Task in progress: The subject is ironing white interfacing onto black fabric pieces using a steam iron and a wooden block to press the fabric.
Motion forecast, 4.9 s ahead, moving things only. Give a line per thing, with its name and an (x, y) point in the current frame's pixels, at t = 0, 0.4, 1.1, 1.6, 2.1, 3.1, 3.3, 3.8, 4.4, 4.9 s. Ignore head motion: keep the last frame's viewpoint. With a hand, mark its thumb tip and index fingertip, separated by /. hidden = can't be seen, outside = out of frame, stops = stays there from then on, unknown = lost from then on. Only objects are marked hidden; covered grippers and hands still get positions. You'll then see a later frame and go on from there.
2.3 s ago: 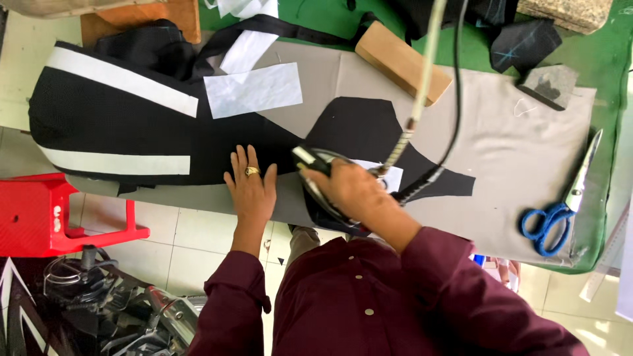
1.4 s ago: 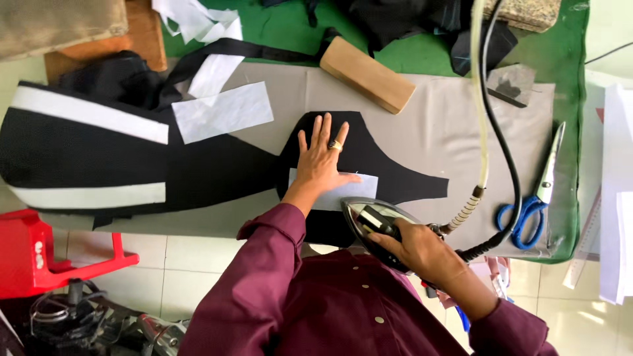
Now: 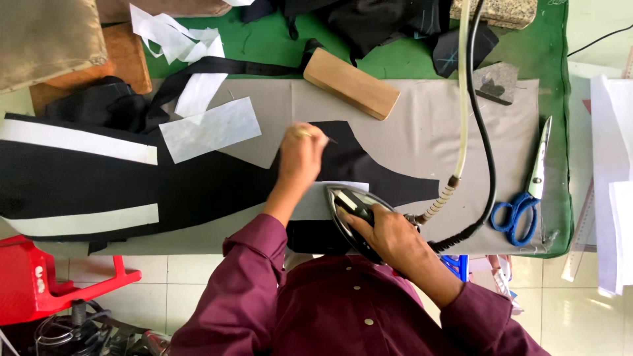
steam iron: (366, 225) (359, 170) (291, 206) (334, 200) (392, 201) (506, 136) stops
white interfacing rectangle: (211, 130) (211, 130) (211, 130) (207, 126) (267, 165) (328, 196) (329, 191) (319, 206) (323, 201) (323, 200)
left hand: (320, 140)/(318, 142) (234, 195)/(233, 199) (221, 154)/(216, 152) (231, 130)/(232, 128) (260, 172)/(258, 171) (326, 198)/(318, 187) (326, 190)/(311, 182) (291, 208)/(278, 204) (291, 196)/(280, 199) (294, 199)/(281, 185)
right hand: (352, 220)/(374, 223) (340, 145)/(367, 164) (245, 224)/(279, 208) (311, 186)/(338, 189) (380, 176)/(399, 188) (439, 138)/(478, 104) (345, 221)/(343, 191) (359, 197)/(360, 194) (358, 193)/(368, 198) (359, 193)/(369, 198)

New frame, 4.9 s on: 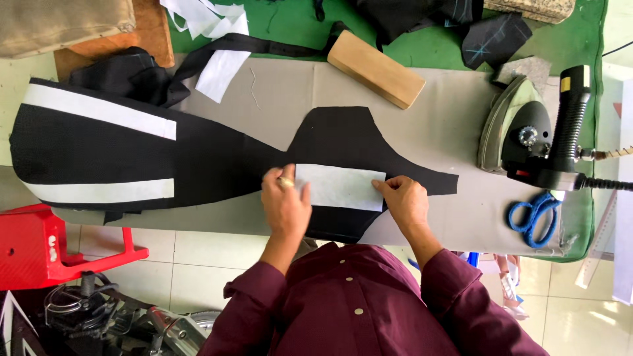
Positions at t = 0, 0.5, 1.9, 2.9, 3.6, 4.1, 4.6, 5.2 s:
steam iron: (531, 133) (531, 133) (395, 196) (312, 187) (354, 217) (330, 185) (318, 166) (303, 205)
left hand: (309, 185)/(297, 170) (355, 224)/(338, 183) (324, 209)/(298, 177) (281, 227)/(256, 210) (307, 221)/(286, 195) (320, 229)/(302, 201) (326, 234)/(309, 204) (263, 194)/(249, 168)
right hand: (375, 184)/(384, 190) (490, 131)/(511, 131) (371, 182)/(395, 183) (283, 199)/(294, 190) (338, 228)/(343, 216) (303, 183)/(313, 171) (292, 159)/(300, 147) (272, 171)/(299, 177)

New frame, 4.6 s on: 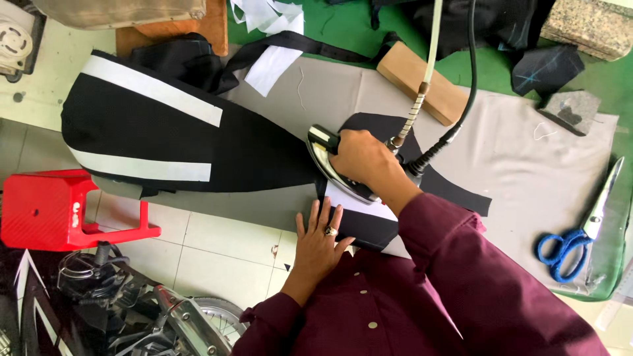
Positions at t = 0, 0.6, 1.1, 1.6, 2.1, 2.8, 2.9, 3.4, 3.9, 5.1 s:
steam iron: (361, 170) (339, 207) (330, 195) (394, 215) (413, 208) (412, 194) (409, 191) (439, 204) (475, 227) (356, 192)
wooden block: (422, 83) (422, 83) (422, 83) (422, 83) (422, 83) (375, 111) (343, 155) (359, 185) (358, 182) (257, 154)
left hand: (353, 237)/(341, 206) (296, 190)/(286, 163) (301, 189)/(296, 163) (343, 208)/(339, 177) (378, 135)/(388, 111) (375, 133)/(373, 91) (344, 174)/(346, 138) (364, 204)/(378, 186) (360, 200)/(372, 175) (275, 164)/(261, 137)
right hand: (337, 159)/(344, 149) (314, 169)/(336, 178) (307, 159)/(335, 167) (387, 183)/(408, 193) (416, 169)/(428, 187) (410, 156)/(422, 170) (405, 152)/(419, 165) (434, 168)/(449, 184) (457, 208)/(474, 212) (327, 204)/(337, 202)

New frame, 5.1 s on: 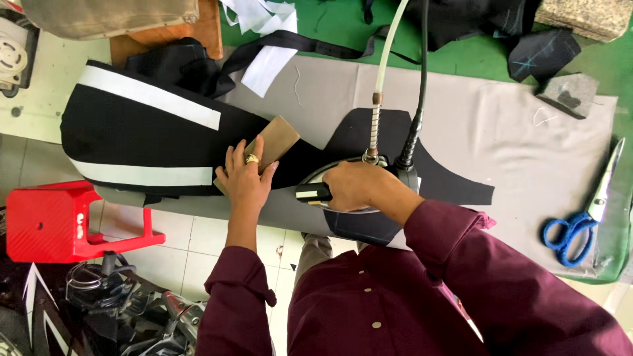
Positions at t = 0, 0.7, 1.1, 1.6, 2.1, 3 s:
steam iron: (358, 188) (410, 189) (518, 177) (574, 133) (584, 140) (584, 140)
wooden block: (257, 155) (320, 186) (393, 205) (401, 205) (370, 185) (362, 184)
left hand: (275, 165)/(260, 138) (330, 209)/(334, 185) (402, 224)/(415, 202) (408, 225)/(422, 198) (377, 205)/(388, 176) (369, 200)/(381, 172)
right hand: (330, 202)/(340, 199) (397, 169)/(416, 168) (518, 149)/(533, 160) (604, 91)/(624, 111) (468, 197)/(484, 183) (431, 226)/(439, 211)

